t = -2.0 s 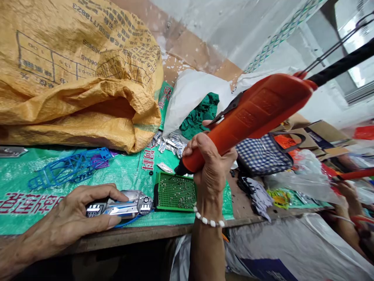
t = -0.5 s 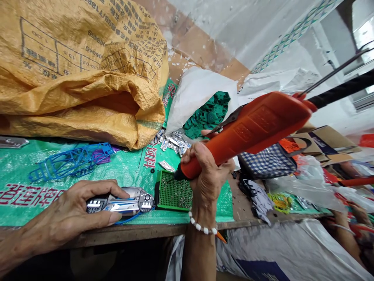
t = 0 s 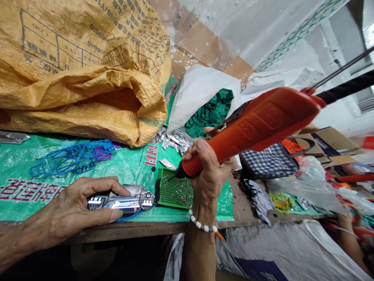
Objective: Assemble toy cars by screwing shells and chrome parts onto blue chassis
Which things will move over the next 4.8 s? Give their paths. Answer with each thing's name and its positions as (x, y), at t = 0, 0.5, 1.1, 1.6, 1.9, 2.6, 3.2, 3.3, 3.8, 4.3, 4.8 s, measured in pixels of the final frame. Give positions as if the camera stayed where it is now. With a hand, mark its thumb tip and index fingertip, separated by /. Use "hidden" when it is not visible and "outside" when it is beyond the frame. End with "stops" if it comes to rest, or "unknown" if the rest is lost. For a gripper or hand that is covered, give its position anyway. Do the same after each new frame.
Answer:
orange electric screwdriver: (248, 130) (248, 130) (279, 126) hidden hidden hidden hidden hidden hidden hidden hidden
left hand: (121, 207)/(124, 201) (120, 207)/(124, 199) (121, 205)/(124, 197) (120, 208)/(130, 192) (119, 211)/(129, 198) (121, 211)/(133, 208) (120, 208)/(134, 205) (120, 208)/(134, 205) (121, 206)/(135, 205) (122, 209)/(133, 203) (120, 209)/(129, 204)
right hand: (195, 139)/(206, 127) (195, 140)/(205, 127) (210, 137)/(220, 125) (227, 120)/(235, 109) (186, 120)/(194, 125) (175, 129)/(190, 112) (197, 131)/(208, 114) (197, 131)/(208, 120) (192, 133)/(204, 124) (196, 136)/(211, 128) (202, 131)/(211, 122)

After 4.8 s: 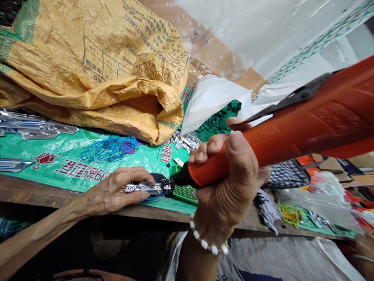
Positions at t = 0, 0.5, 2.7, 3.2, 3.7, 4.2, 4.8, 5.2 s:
orange electric screwdriver: (279, 134) (276, 131) (292, 162) (292, 161) (290, 161) (315, 162) (290, 143) (273, 140)
left hand: (148, 191)/(154, 189) (149, 192)/(154, 190) (143, 195)/(148, 180) (140, 194)/(146, 178) (143, 194)/(147, 178) (150, 191)/(158, 184) (151, 193)/(159, 192) (152, 193)/(156, 193)
right hand: (229, 131)/(235, 126) (219, 131)/(234, 114) (229, 155)/(231, 161) (228, 155)/(231, 161) (228, 157)/(231, 160) (254, 153)/(265, 145) (230, 139)/(235, 132) (224, 131)/(225, 134)

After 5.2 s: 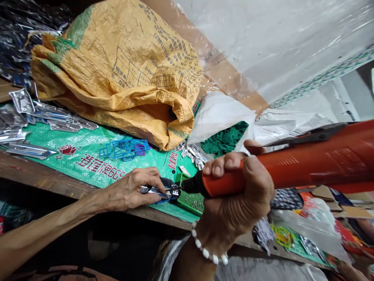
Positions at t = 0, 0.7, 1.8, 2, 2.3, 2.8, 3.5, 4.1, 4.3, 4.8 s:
orange electric screwdriver: (286, 166) (280, 168) (278, 173) (277, 173) (275, 173) (272, 170) (265, 162) (262, 167) (261, 168) (291, 160)
left hand: (162, 195)/(166, 196) (164, 196)/(167, 197) (163, 194)/(166, 195) (163, 193)/(167, 195) (163, 193)/(166, 195) (164, 195)/(168, 185) (162, 195)/(165, 184) (162, 195)/(164, 185) (162, 195)/(164, 186) (161, 194)/(166, 182)
right hand: (247, 153)/(245, 154) (237, 162)/(244, 164) (245, 161)/(253, 162) (247, 163)/(253, 158) (246, 164)/(248, 155) (239, 158)/(248, 145) (227, 153)/(235, 138) (218, 154)/(234, 143) (214, 156)/(220, 148) (246, 149)/(252, 148)

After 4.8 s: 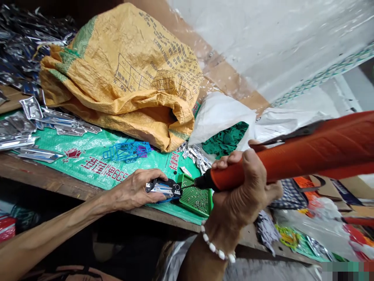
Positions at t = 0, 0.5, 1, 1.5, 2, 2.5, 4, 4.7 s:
orange electric screwdriver: (289, 158) (260, 119) stops
toy car with blue chassis and chrome parts: (163, 189) (157, 182) (144, 185) (145, 186) (151, 180) (156, 181) (150, 187) (143, 188)
purple plastic car part: (142, 151) (142, 151) (142, 151) (142, 151) (142, 151) (142, 151) (141, 151) (142, 183)
left hand: (163, 195)/(167, 183) (161, 170)/(158, 168) (148, 167)/(144, 167) (143, 206)/(152, 173) (153, 187)/(156, 172) (153, 180)/(157, 173) (147, 201)/(154, 173) (142, 191)/(155, 160)
right hand: (243, 149)/(250, 148) (211, 177)/(237, 167) (162, 181)/(155, 177) (167, 164)/(166, 161) (153, 113)/(158, 108) (160, 107)/(162, 103) (140, 154)/(134, 151) (145, 184)/(144, 174)

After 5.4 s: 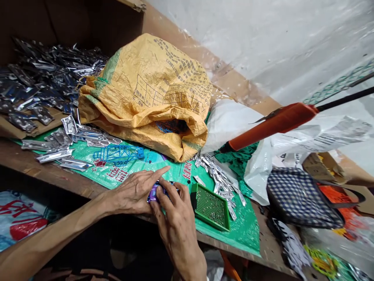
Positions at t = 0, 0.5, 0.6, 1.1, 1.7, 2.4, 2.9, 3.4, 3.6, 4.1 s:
toy car with blue chassis and chrome parts: (155, 195) (161, 198) (160, 197) (162, 197) (157, 193) (158, 196) (161, 195) (163, 195) stops
purple plastic car part: (154, 193) (155, 193) (155, 193) (158, 192) (158, 191) (159, 192) (161, 192) stops
left hand: (156, 200)/(170, 167) (157, 204)/(170, 162) (156, 204)/(170, 164) (155, 203)/(171, 165) (156, 196)/(169, 165) (160, 187)/(166, 173) (161, 187)/(167, 178) (161, 188)/(165, 181) (160, 190)/(165, 178) (158, 187)/(166, 181)
right hand: (155, 200)/(151, 189) (157, 202)/(154, 191) (158, 203)/(154, 190) (158, 199)/(158, 185) (155, 197)/(157, 187) (159, 200)/(162, 183) (163, 201)/(166, 183) (162, 201)/(165, 182) (162, 200)/(163, 179) (157, 200)/(159, 184)

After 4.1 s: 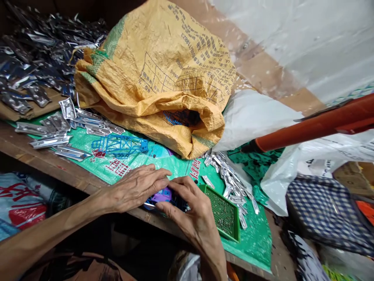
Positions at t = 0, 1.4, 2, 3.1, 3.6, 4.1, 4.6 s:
toy car with blue chassis and chrome parts: (165, 199) (164, 196) (161, 197) hidden hidden (162, 190) (171, 198)
left hand: (160, 186)/(170, 179) (161, 200)/(171, 176) (162, 193)/(169, 176) unknown
right hand: (158, 203)/(162, 184) (163, 205)/(166, 185) (159, 204)/(161, 185) (262, 235)/(250, 230) (234, 156)/(237, 151) (247, 159)/(251, 154) (212, 209)/(202, 217)

